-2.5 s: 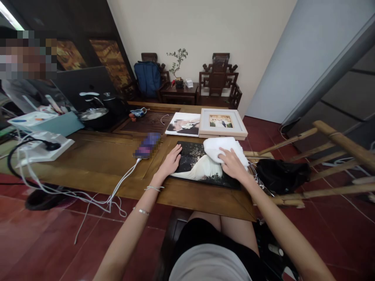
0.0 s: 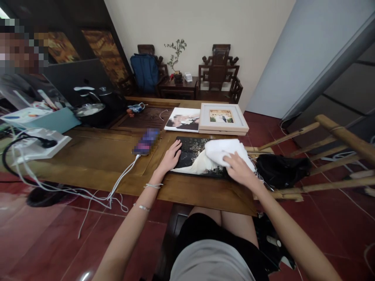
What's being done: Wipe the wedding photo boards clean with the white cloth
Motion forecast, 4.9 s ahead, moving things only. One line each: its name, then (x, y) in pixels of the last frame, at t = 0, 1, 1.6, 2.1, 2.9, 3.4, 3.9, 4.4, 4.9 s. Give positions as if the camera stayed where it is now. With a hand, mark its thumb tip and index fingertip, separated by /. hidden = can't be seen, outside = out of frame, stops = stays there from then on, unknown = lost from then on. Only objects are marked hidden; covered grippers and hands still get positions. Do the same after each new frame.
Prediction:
white folded cloth: (229, 154) (228, 141) (225, 168) (216, 150) (205, 146) (211, 151) (201, 164) (197, 140) (226, 139)
right hand: (231, 167)/(221, 163) (230, 149)/(222, 148) (227, 187)/(213, 184) (215, 163)/(204, 159) (200, 157)/(191, 153) (206, 165)/(196, 159) (199, 181)/(190, 181) (190, 143)/(183, 139) (223, 147)/(215, 145)

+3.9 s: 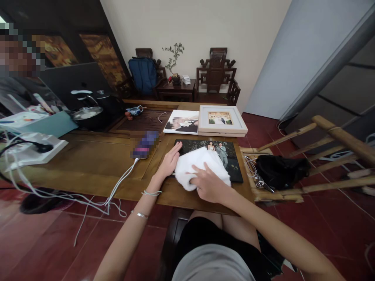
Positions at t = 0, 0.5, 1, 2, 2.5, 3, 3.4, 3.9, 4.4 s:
white folded cloth: (201, 167) (196, 142) (226, 141) (229, 151) (223, 158) (228, 163) (220, 157) (220, 167) (210, 143)
right hand: (199, 184)/(189, 184) (189, 146)/(182, 142) (222, 149)/(215, 147) (233, 163)/(224, 163) (225, 171)/(215, 171) (231, 181)/(220, 178) (219, 172)/(208, 169) (216, 184)/(204, 180) (206, 153)/(198, 149)

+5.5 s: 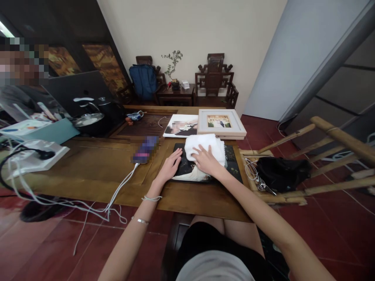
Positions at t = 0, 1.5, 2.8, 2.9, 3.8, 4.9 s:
white folded cloth: (205, 149) (211, 152) (225, 151) (225, 145) (217, 146) (196, 168)
right hand: (197, 162)/(190, 157) (199, 160)/(196, 157) (217, 159)/(215, 160) (217, 150)/(215, 151) (207, 154)/(205, 152) (191, 188)/(184, 186)

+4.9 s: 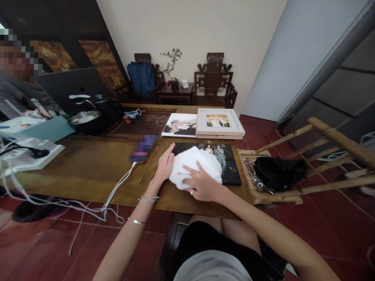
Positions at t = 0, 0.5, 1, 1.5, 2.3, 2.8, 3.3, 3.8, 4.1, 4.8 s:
white folded cloth: (195, 167) (216, 147) (210, 144) (221, 178) (213, 178) (190, 155) (228, 159) (193, 145) (226, 149) (203, 147)
left hand: (173, 154)/(176, 144) (182, 159)/(183, 152) (180, 159)/(183, 152) (181, 158)/(183, 152) (181, 159)/(184, 152) (167, 151)/(171, 142) (183, 160)/(182, 151) (181, 159)/(181, 151) (181, 158)/(183, 152) (177, 155)/(178, 146)
right hand: (189, 187)/(182, 186) (203, 154)/(201, 151) (200, 147)/(198, 145) (219, 196)/(212, 196) (211, 199)/(201, 198) (181, 169)/(175, 166) (218, 169)/(213, 166) (181, 146)/(179, 144) (216, 157)/(213, 154) (189, 153)/(186, 149)

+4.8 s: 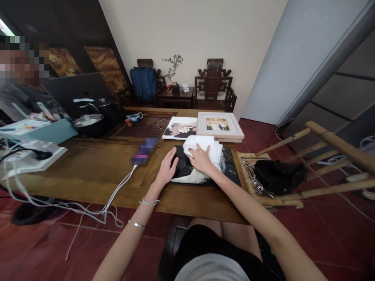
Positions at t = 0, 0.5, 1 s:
white folded cloth: (203, 150) (218, 174) (193, 149)
left hand: (178, 158)/(179, 149) (182, 161)/(184, 155) (182, 163)/(182, 155)
right hand: (190, 156)/(186, 152) (215, 191)/(211, 191) (182, 149)/(181, 148)

